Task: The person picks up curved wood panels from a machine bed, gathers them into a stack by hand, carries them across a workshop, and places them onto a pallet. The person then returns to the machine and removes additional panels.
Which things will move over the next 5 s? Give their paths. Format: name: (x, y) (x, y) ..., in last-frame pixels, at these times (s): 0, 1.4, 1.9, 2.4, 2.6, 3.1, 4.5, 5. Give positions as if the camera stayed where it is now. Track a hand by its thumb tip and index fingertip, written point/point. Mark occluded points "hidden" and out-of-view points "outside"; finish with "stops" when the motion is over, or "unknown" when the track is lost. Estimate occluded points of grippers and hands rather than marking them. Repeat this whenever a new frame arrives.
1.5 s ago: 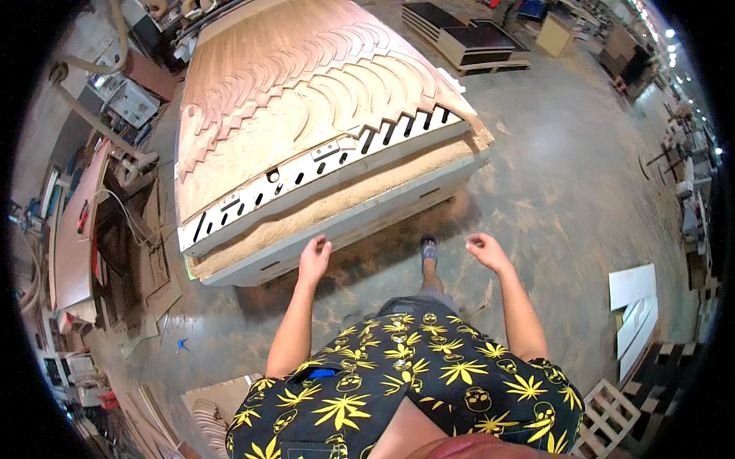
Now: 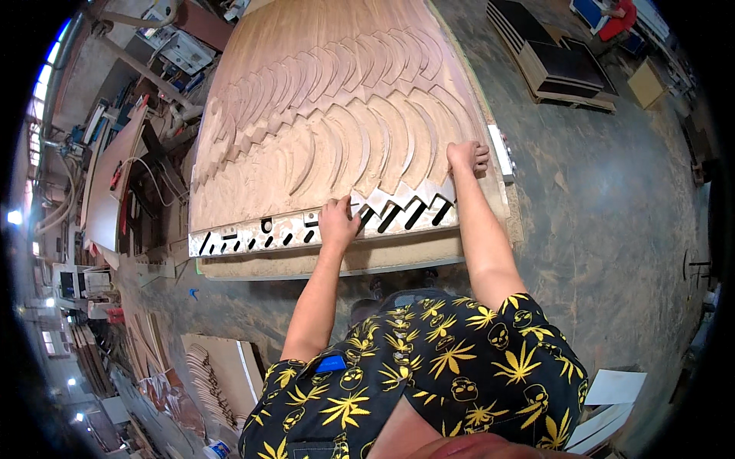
bunch of thin curved wood offcuts: (457, 117) (452, 115) (383, 129) (405, 119) (415, 117) (413, 129) (367, 140) (349, 143)
thin curved wood strip: (369, 147) (369, 147) (369, 147) (369, 147) (369, 147) (369, 147) (323, 160) hidden
left hand: (357, 216)/(348, 199) (355, 214)/(344, 196) (359, 215)/(347, 198) (335, 225)/(327, 212) (307, 230)/(302, 220) (308, 197)/(303, 186) (308, 194)/(307, 190) (299, 204)/(298, 202)
right hand: (453, 149)/(480, 146) (445, 146)/(452, 141) (412, 147)/(415, 138) (416, 136)/(426, 129) (423, 131)/(436, 125) (407, 145)/(428, 137) (367, 154)/(386, 149) (343, 158)/(362, 153)

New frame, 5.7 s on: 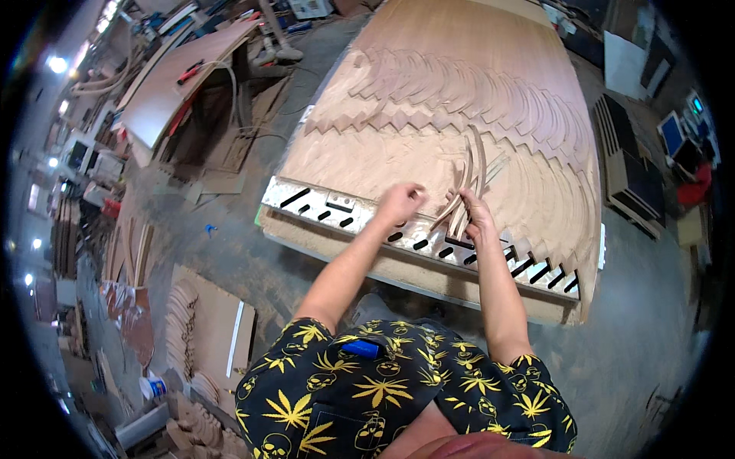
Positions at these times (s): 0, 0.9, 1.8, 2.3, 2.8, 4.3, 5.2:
bunch of thin curved wood offcuts: (470, 189) (448, 182) (517, 353) (462, 442) outside outside outside
long zigzag wood offcut: (390, 120) (390, 120) (432, 145) (421, 160) (490, 256) hidden hidden
left hand: (427, 197)/(421, 190) (400, 193)/(405, 188) (382, 158)/(377, 151) (417, 179)/(403, 170) (494, 271)/(489, 274) unknown
right hand: (462, 187)/(454, 191) (447, 180)/(440, 179) (515, 349)/(518, 333) (463, 442)/(474, 431) outside outside outside

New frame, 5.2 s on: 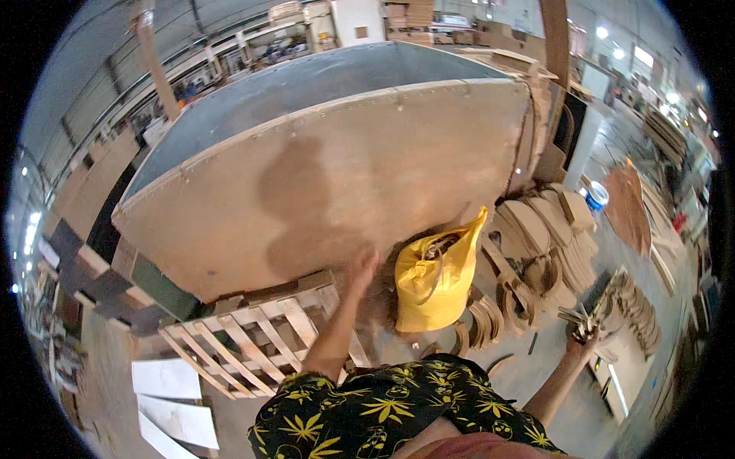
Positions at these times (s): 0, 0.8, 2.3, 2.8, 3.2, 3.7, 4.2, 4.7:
left hand: (367, 255)/(367, 256) (429, 458)/outside outside outside unknown
right hand: (594, 320)/(588, 317) (341, 288)/(336, 294) outside unknown

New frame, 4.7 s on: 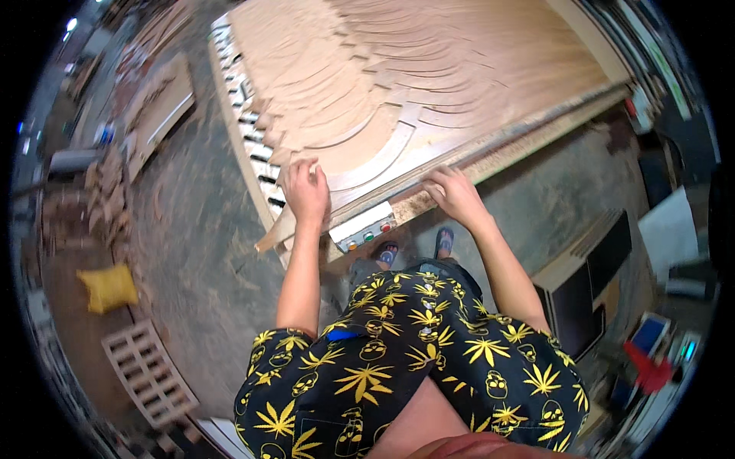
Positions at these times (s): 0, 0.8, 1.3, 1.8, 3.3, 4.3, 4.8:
curved wood panel: (356, 153) (339, 174) (342, 158) (324, 138) (323, 228) (401, 187) (393, 180)
curved wood panel: (451, 119) (451, 119) (451, 119) (451, 119) (451, 119) (451, 119) (479, 108)
left hand: (326, 165)/(323, 156) (394, 287)/(388, 283) (373, 275)/(368, 271) (330, 272)/(323, 267) (336, 233)/(332, 221) (408, 178)/(381, 174) (409, 178)/(390, 169)
right hand: (441, 186)/(440, 178) (388, 178)/(381, 164) (382, 137)/(379, 136) (366, 124)/(371, 141) (385, 232)/(368, 208) (478, 124)/(478, 108) (484, 119)/(478, 109)

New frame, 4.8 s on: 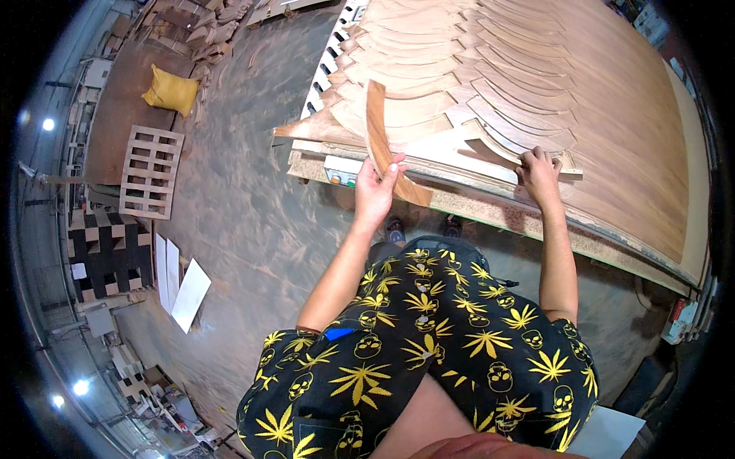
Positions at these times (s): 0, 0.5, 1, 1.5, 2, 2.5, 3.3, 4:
curved wood panel: (384, 158) (373, 159) (383, 146) (386, 146) (389, 151) (386, 154) (380, 155) (380, 175)
curved wood panel: (517, 156) (491, 110) (379, 138) (379, 145) (386, 149) (386, 153) (382, 154) (383, 175)
left hand: (395, 165)/(391, 149) (382, 158)/(380, 146) (381, 148)/(398, 141) (394, 150)/(399, 141) (390, 146)/(391, 131) (385, 148)/(379, 129) (384, 151)/(375, 131) (373, 166)/(365, 147)
right hand: (521, 169)/(523, 157) (496, 137)/(508, 123) (406, 176)/(409, 137) (410, 187)/(414, 142) (437, 189)/(438, 159) (513, 148)/(522, 134) (524, 156)/(535, 134) (527, 148)/(535, 131)

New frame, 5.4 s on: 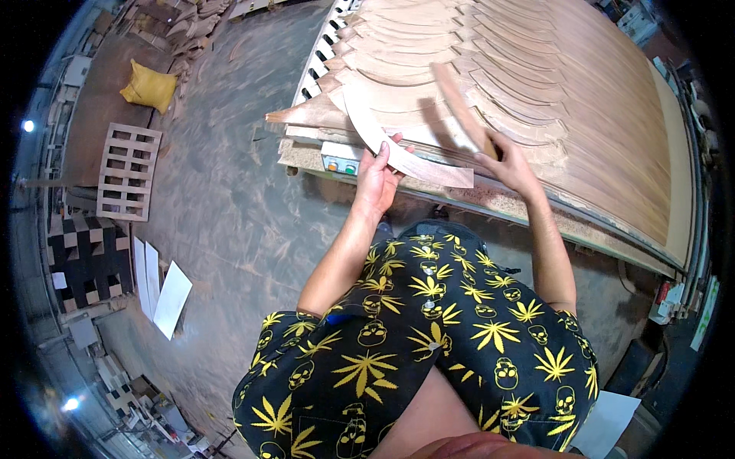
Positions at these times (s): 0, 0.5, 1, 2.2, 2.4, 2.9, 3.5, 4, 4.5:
curved wood panel: (393, 155) (388, 142) (394, 138) (418, 165) (411, 167) (408, 169) (401, 177) (397, 180) (377, 169)
curved wood panel: (394, 154) (389, 141) (395, 137) (419, 165) (413, 166) (409, 168) (402, 176) (398, 179) (378, 168)
curved wood panel: (465, 115) (391, 136) (403, 133) (435, 158) (427, 160) (423, 162) (415, 169) (409, 174) (385, 166)
curved wood panel: (517, 126) (517, 126) (517, 126) (517, 126) (517, 126) (517, 126) (511, 96) (507, 108) (415, 136)
left hand: (383, 144)/(384, 131) (373, 139)/(393, 130) (401, 140)/(404, 128) (422, 161)/(407, 144) (416, 164)/(399, 148) (408, 164)/(394, 150) (400, 170)/(384, 156) (389, 171)/(377, 157) (377, 165)/(374, 150)
right hand: (479, 155)/(486, 131) (416, 170)/(421, 139) (420, 172)/(425, 139) (513, 110)/(519, 101) (513, 110)/(518, 101) (515, 119)/(521, 106) (520, 114)/(523, 102) (510, 121)/(510, 103) (418, 152)/(419, 130)

